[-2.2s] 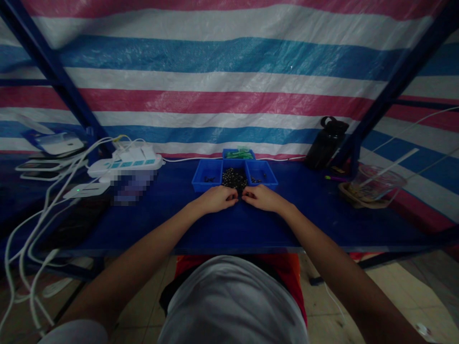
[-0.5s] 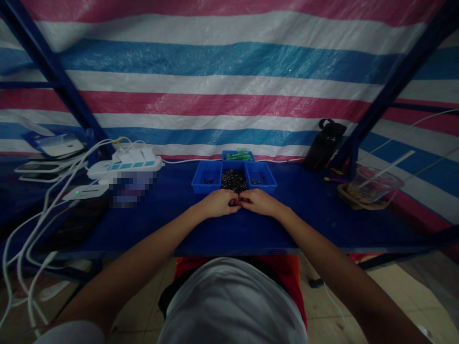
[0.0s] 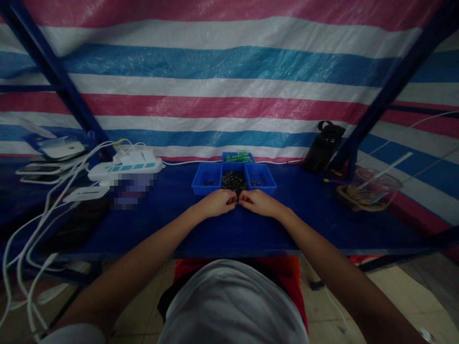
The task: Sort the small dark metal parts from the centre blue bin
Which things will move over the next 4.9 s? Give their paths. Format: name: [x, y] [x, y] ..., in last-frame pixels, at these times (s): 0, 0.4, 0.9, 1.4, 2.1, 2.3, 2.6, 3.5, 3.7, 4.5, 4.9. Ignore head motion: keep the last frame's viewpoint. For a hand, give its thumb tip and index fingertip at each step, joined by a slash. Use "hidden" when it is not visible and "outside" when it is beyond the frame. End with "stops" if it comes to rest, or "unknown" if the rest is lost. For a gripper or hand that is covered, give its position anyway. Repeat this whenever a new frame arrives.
left hand: [235, 205]/[234, 206] [238, 200]/[239, 201] [238, 199]/[237, 201] [213, 175]/[210, 178] [236, 196]/[236, 198] [235, 202]/[233, 204] [232, 203]/[229, 204] [234, 201]/[232, 203] [234, 199]/[233, 202] [235, 202]/[234, 204] [237, 198]/[236, 203]

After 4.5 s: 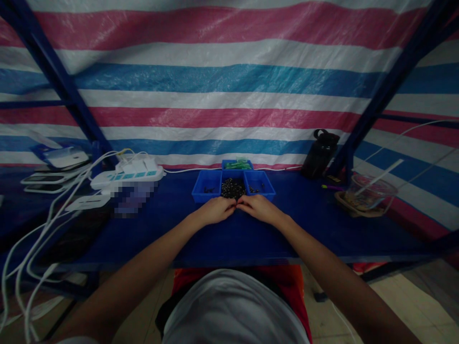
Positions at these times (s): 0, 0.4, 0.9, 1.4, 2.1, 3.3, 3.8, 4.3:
left hand: [235, 209]/[234, 211] [237, 204]/[236, 210] [240, 206]/[237, 211] [239, 208]/[235, 209] [236, 204]/[236, 207] [235, 208]/[235, 207] [234, 205]/[233, 206] [214, 187]/[210, 191]

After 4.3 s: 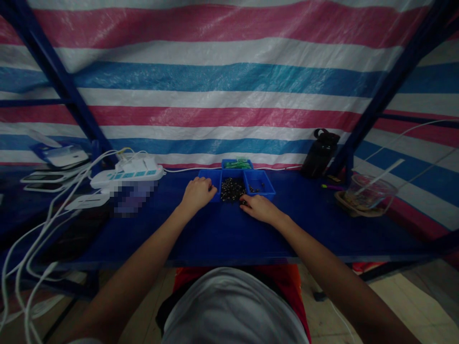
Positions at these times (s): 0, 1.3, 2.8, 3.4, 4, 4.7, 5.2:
left hand: [214, 187]/[210, 190] [235, 212]/[236, 210] stops
right hand: [241, 207]/[241, 202] [243, 209]/[242, 209] stops

